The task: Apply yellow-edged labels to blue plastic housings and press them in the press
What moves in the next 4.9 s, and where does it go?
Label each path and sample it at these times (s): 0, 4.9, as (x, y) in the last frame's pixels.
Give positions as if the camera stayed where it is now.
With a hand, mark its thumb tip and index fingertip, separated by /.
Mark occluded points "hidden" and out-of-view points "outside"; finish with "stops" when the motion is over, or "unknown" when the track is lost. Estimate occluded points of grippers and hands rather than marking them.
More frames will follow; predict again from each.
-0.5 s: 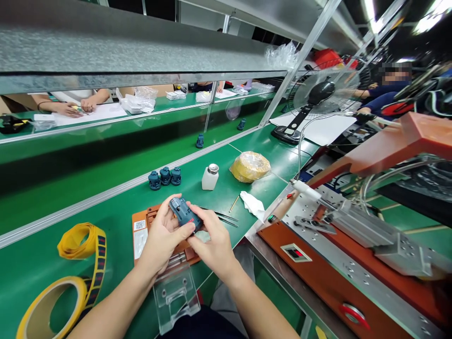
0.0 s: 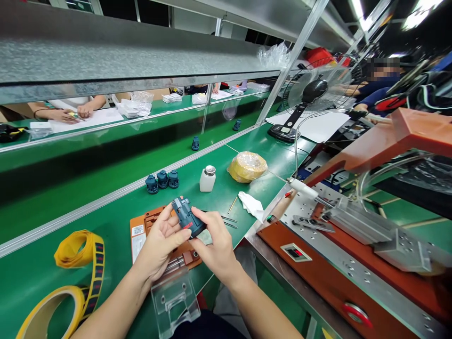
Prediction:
blue plastic housing: (189, 217) outside
left hand: (191, 227)/(181, 198) outside

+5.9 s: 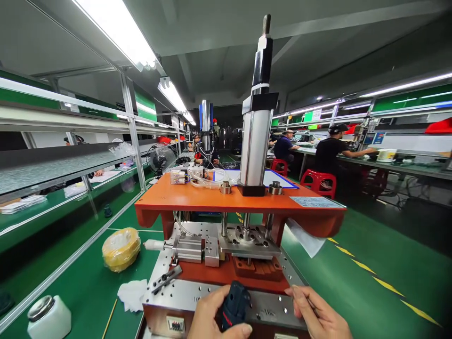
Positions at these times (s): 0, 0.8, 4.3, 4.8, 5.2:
blue plastic housing: (234, 306) (241, 282) hidden hidden hidden
left hand: (247, 331)/(237, 288) (244, 294)/(242, 269) outside unknown
right hand: (290, 288)/(288, 297) (260, 251)/(256, 239) unknown

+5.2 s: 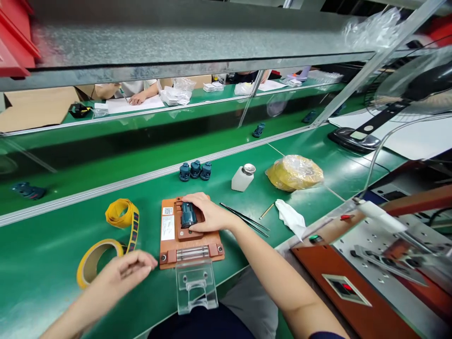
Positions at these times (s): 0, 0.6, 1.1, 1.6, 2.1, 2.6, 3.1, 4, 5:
black tweezers: (244, 218) (244, 218) (238, 215) (255, 202) (152, 191) (139, 193) (199, 181) (205, 185) (205, 185)
yellow roll of labels: (109, 247) (109, 247) (117, 245) (118, 243) (115, 255) (117, 253) (115, 250) (111, 249) (111, 249)
clear hinged jig cover: (196, 286) (192, 236) stops
left hand: (152, 265)/(155, 268) (156, 242)/(170, 224) (145, 218)/(148, 212) (136, 211)/(136, 203) (122, 219)/(119, 221) (119, 218)/(121, 221) (147, 205)/(136, 201) (191, 264)/(195, 243) (193, 258)/(193, 229)
right hand: (191, 231)/(181, 200) (225, 214)/(221, 207) (243, 219)/(245, 214) (251, 209)/(250, 204) (144, 202)/(151, 195) (130, 203)/(142, 199) (187, 192)/(194, 191) (196, 195)/(201, 195) (195, 197)/(200, 197)

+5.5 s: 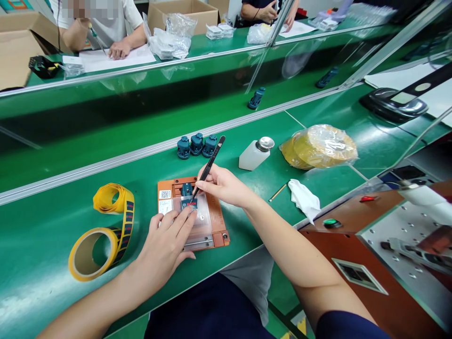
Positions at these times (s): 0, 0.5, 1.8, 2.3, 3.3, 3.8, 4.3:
blue plastic housing: (188, 197) (188, 197) (186, 199) (183, 197) (207, 208) (192, 212) (192, 203)
black tweezers: (208, 169) (243, 179) (249, 196) stops
clear hinged jig cover: (196, 218) (191, 216) (199, 275) stops
left hand: (188, 250)/(195, 212) (194, 229)/(181, 193) (190, 267)/(203, 254) (176, 197)/(175, 181) (205, 197)/(204, 177) (199, 181)/(192, 197) (192, 177)/(189, 190)
right hand: (193, 183)/(200, 180) (240, 188)/(238, 182) (194, 203)/(184, 202) (181, 215)/(190, 198) (219, 203)/(220, 213) (205, 208)/(197, 220) (194, 218)/(191, 199)

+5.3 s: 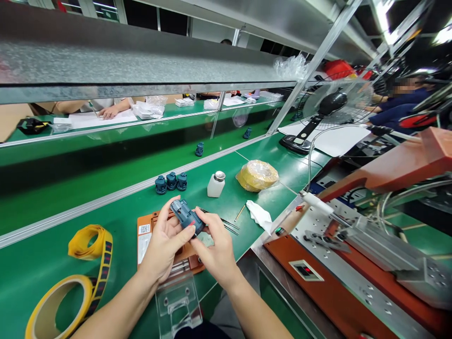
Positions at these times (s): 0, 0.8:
left hand: (193, 224)/(178, 197) (176, 208)/(182, 200)

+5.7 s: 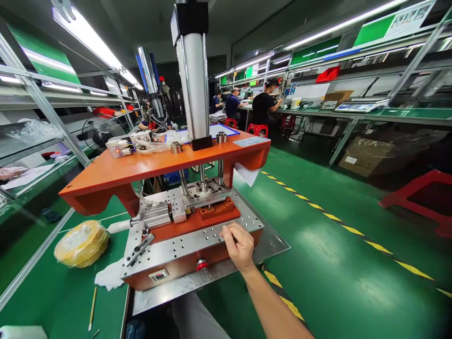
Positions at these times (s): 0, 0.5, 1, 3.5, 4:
right hand: (226, 228)/(223, 239) (227, 230)/(225, 242) (216, 204)/(211, 197) unknown

